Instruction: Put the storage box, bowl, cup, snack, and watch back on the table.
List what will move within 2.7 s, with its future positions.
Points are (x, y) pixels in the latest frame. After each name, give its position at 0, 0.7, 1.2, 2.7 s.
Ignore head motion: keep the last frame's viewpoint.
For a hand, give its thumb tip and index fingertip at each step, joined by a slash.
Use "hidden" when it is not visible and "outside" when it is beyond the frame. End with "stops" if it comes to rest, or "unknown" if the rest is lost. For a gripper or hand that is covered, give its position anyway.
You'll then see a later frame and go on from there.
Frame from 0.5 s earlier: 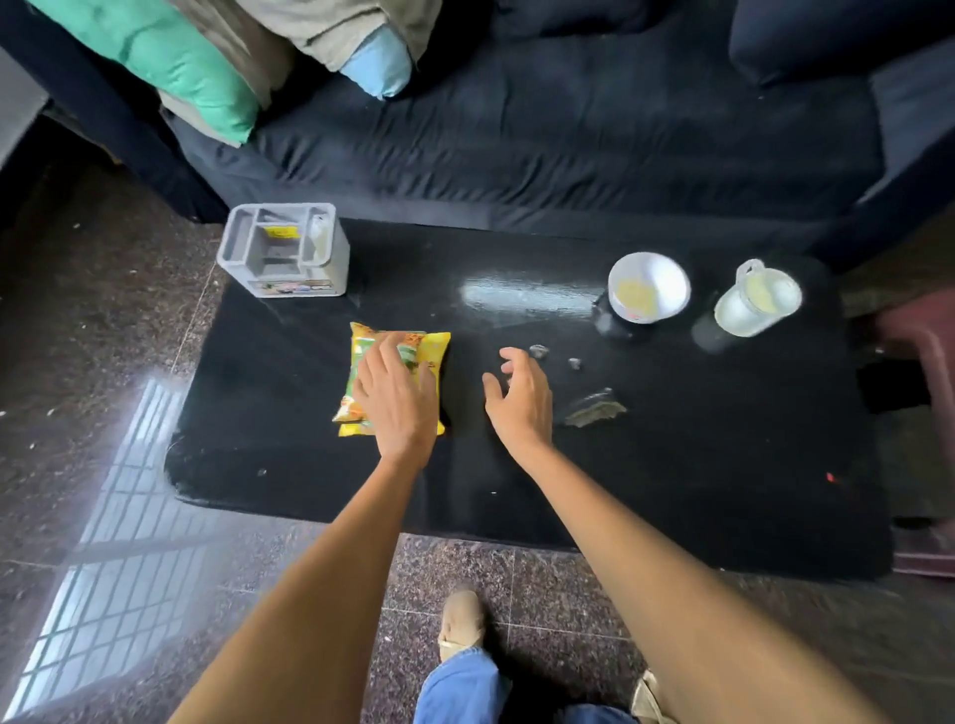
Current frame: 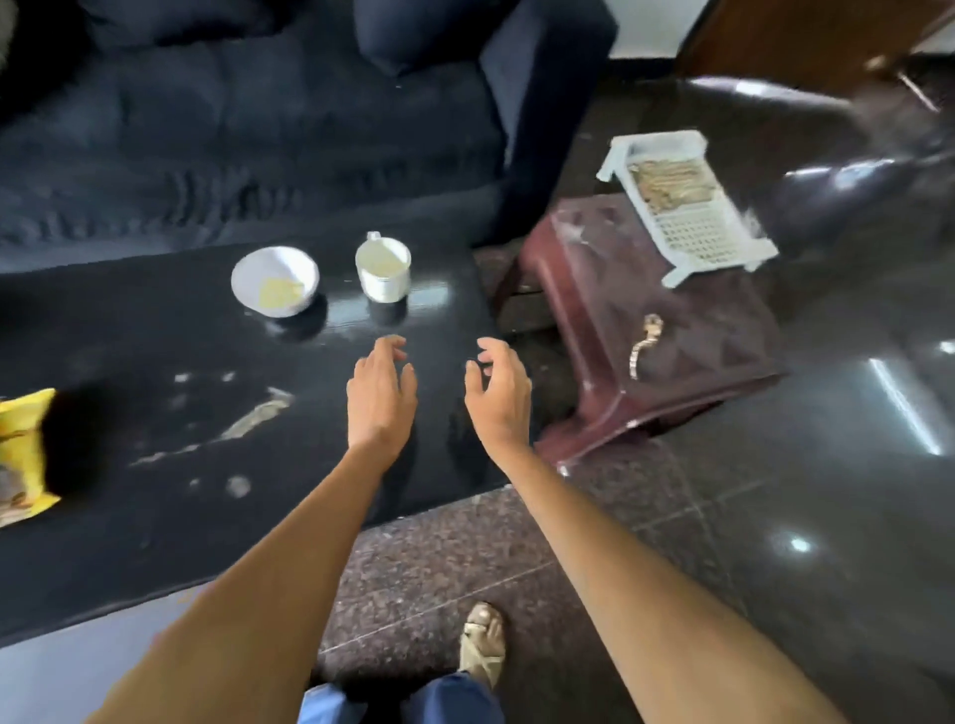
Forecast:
rose-gold wristwatch: (649, 337) (668, 336) (597, 331) (403, 394)
left hand: (401, 366)/(400, 343) (639, 337)/(633, 333) (575, 310)/(586, 329) (426, 450)/(422, 453)
right hand: (471, 367)/(478, 348) (668, 327)/(671, 336) (586, 327)/(583, 330) (414, 357)/(398, 351)

